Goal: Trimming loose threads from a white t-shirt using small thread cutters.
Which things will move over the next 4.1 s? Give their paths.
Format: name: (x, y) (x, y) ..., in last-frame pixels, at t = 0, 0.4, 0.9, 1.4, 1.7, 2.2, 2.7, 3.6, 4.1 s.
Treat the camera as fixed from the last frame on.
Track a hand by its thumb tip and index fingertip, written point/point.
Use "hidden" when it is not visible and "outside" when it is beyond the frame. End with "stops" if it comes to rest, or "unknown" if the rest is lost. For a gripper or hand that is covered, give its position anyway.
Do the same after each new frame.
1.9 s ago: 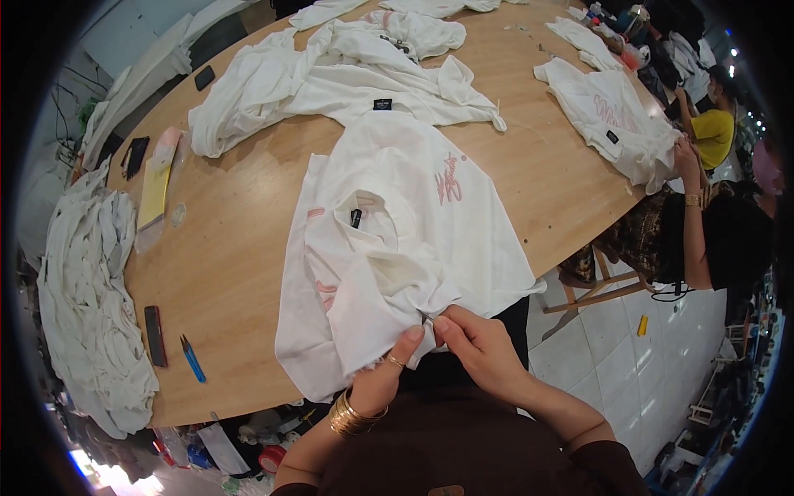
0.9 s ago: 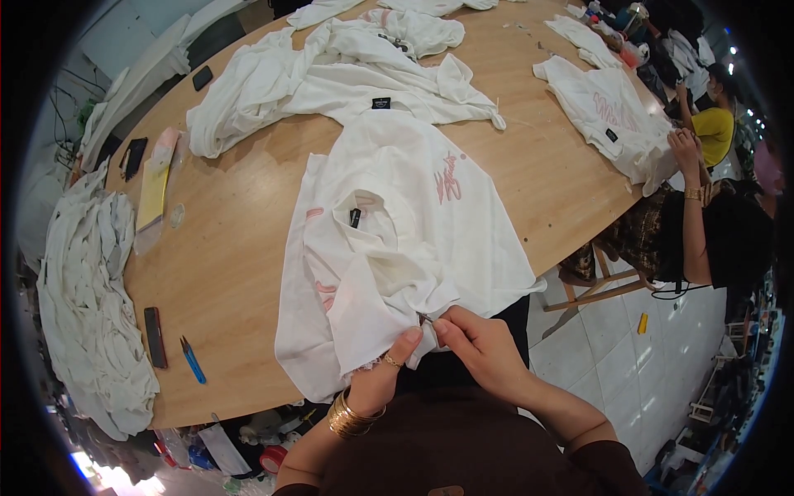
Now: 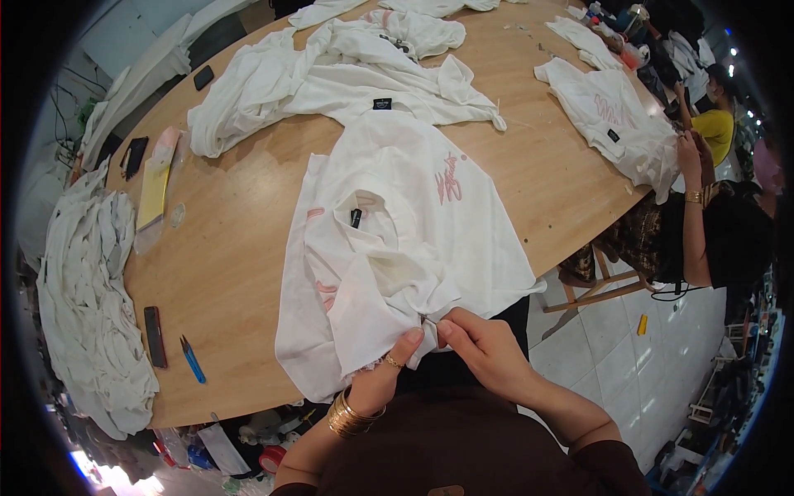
white t-shirt with pink print: (375, 279) (375, 279) (374, 279) (374, 279) (374, 278) (374, 278) (372, 281) (405, 278) (416, 275)
blue-handled thread snips: (432, 322) (429, 322) (431, 322) (430, 320) (429, 319) (428, 318) (456, 314) (482, 245) (489, 207)
left hand: (415, 335)/(400, 304) (419, 334)/(411, 317) (407, 332)/(400, 303) (403, 334)/(398, 300) (406, 335)/(399, 304) (404, 334)/(399, 297) (402, 317)/(410, 295) (406, 273)/(403, 237) (413, 210)/(414, 220)
right hand: (440, 326)/(451, 337) (436, 325)/(443, 334) (438, 325)/(446, 339) (435, 324)/(441, 334) (435, 324)/(441, 334) (434, 324)/(439, 329) (428, 328)/(440, 315) (454, 258)/(452, 264) (461, 211)/(457, 220)

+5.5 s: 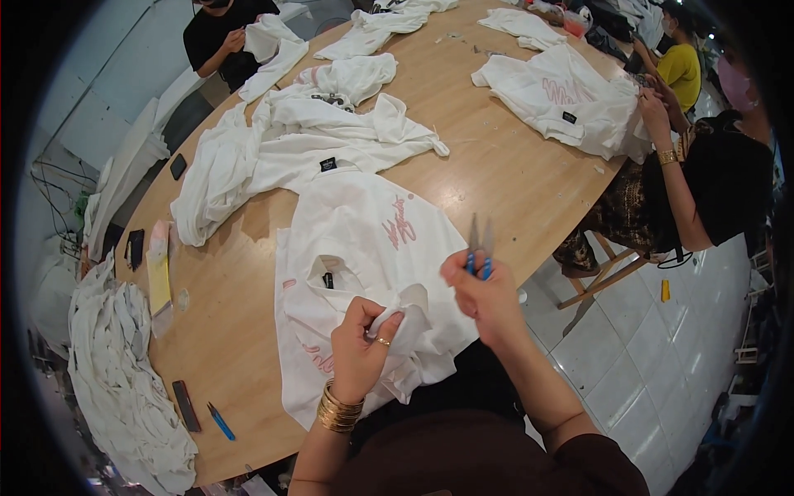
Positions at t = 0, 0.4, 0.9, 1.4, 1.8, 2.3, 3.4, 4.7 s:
blue-handled thread snips: (479, 253) (450, 288) (445, 298) (464, 295) (446, 315) (439, 311) (446, 280) (446, 326)
left hand: (399, 318)/(382, 319) (407, 328)/(389, 325) (405, 331)/(390, 327) (407, 336)/(389, 335) (406, 336)/(388, 335) (401, 342)/(391, 336) (386, 355)/(367, 354) (373, 354)/(356, 347)
right hand: (438, 274)/(438, 281) (419, 309)/(428, 308) (424, 308)/(428, 307) (434, 297)/(437, 300) (422, 317)/(426, 313) (417, 318)/(423, 316) (421, 299)/(421, 306) (415, 321)/(417, 314)

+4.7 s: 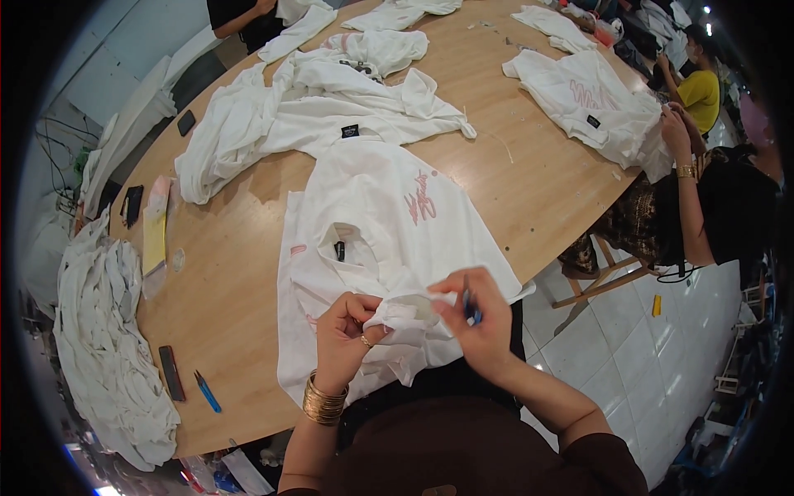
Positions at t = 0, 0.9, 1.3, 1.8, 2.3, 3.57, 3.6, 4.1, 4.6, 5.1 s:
white t-shirt with pink print: (372, 291) (377, 295) (372, 291) (393, 294) (402, 301) (377, 299) stops
blue-handled thread snips: (470, 306) (450, 299) (456, 300) (515, 283) (596, 251) (462, 273) (469, 268) (442, 291) (429, 302) (423, 315)
left hand: (388, 330)/(370, 321) (396, 318)/(385, 283) (418, 328)/(427, 287) (465, 291)/(455, 287) (396, 248)/(389, 270) (394, 295)/(392, 294) (392, 297)/(390, 295) (384, 300)/(383, 291) (376, 292)/(375, 283) (360, 286)/(365, 274)
right hand: (438, 299)/(442, 291) (415, 319)/(416, 309) (423, 327)/(422, 322) (482, 305)/(481, 305) (586, 250)/(587, 254) (430, 305)/(437, 302) (438, 301)/(442, 300) (416, 308)/(422, 300) (411, 305)/(418, 301) (399, 315)/(402, 300)

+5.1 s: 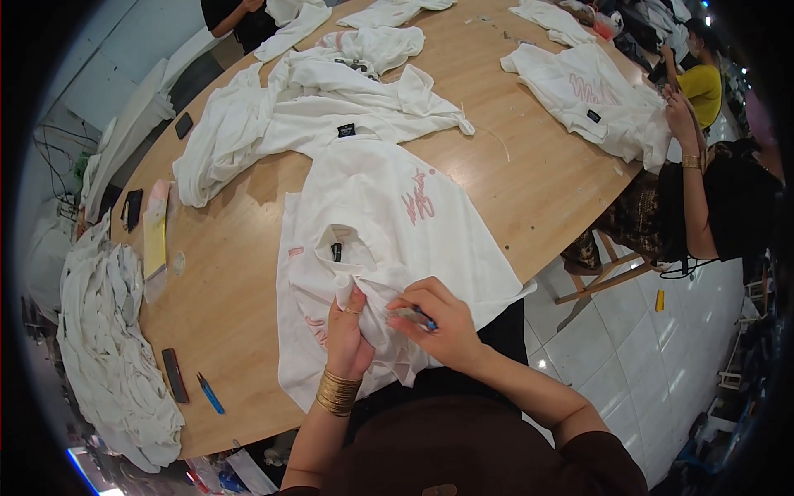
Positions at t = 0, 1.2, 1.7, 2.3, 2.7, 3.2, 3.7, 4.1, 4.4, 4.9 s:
white t-shirt with pink print: (372, 301) (361, 301) (359, 301) (362, 301) (359, 305) (361, 307) (363, 307) (351, 305) (360, 303) (366, 298)
blue-handled thread snips: (421, 317) (417, 302) (419, 303) (412, 314) (513, 315) (443, 274) (491, 247) (494, 239) (515, 232) (536, 227)
left hand: (357, 288)/(363, 276) (362, 298)/(367, 285) (367, 302)/(364, 284) (362, 299)/(368, 285) (329, 290)/(368, 278) (345, 297)/(381, 278) (347, 289)/(367, 272) (428, 309)/(430, 273) (448, 304)/(464, 281) (430, 317)/(437, 307)
right hand: (396, 317)/(399, 302) (391, 312)/(390, 294) (391, 307)/(392, 296) (400, 302)/(396, 296) (465, 339)/(466, 338) (415, 288)/(417, 284) (464, 254)/(464, 263) (466, 246)/(467, 253) (487, 235)/(484, 245) (508, 223)/(502, 236)

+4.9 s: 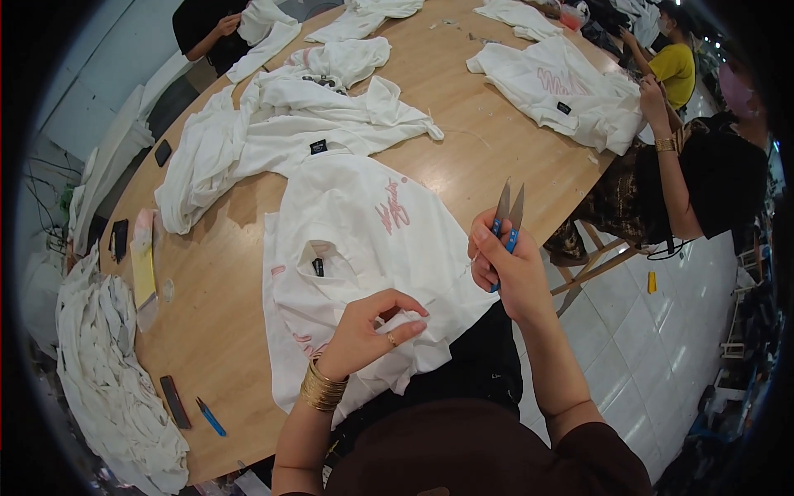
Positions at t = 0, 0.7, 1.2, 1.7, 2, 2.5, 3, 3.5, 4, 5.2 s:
blue-handled thread snips: (506, 226) (438, 349) (422, 344) (457, 313) (589, 262) (434, 311) (442, 323) (465, 277) (430, 313) (440, 323)
left hand: (412, 324)/(417, 313) (381, 324)/(378, 324) (388, 325)/(385, 322) (411, 316)/(409, 313) (368, 308)/(376, 283) (396, 330)/(395, 298) (389, 323)/(391, 318) (388, 322)/(390, 320) (385, 315)/(380, 329) (386, 321)/(392, 326)
right hand: (477, 225)/(474, 237) (425, 360)/(428, 342) (410, 350)/(420, 343) (428, 320)/(430, 317) (569, 268)/(569, 261) (407, 326)/(410, 314) (412, 322)/(413, 309) (430, 293)/(435, 291) (405, 315)/(413, 304) (405, 327)/(411, 312)

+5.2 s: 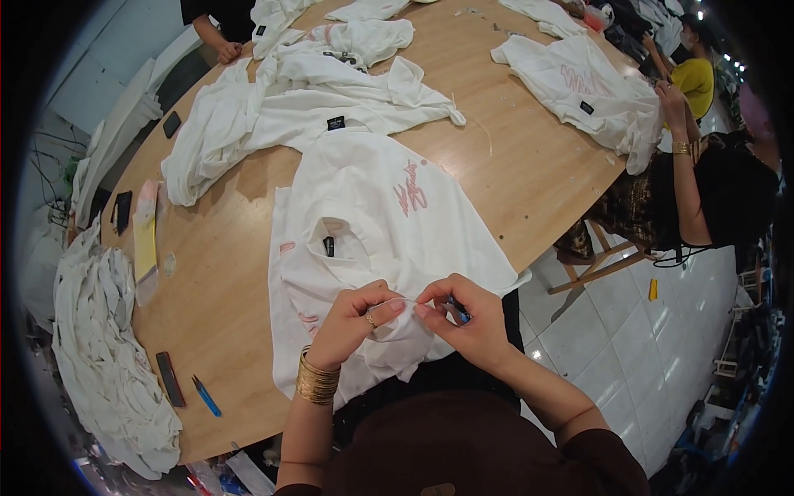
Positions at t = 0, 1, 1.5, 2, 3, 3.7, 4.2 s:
blue-handled thread snips: (457, 310) (439, 310) (453, 278) (456, 298) (436, 289) (429, 296) (452, 282)
right hand: (421, 313)/(427, 297) (423, 303)/(428, 288) (433, 281)/(437, 274) (435, 299)/(437, 280) (438, 301)/(435, 281) (432, 304)/(428, 286) (435, 293)/(441, 280)

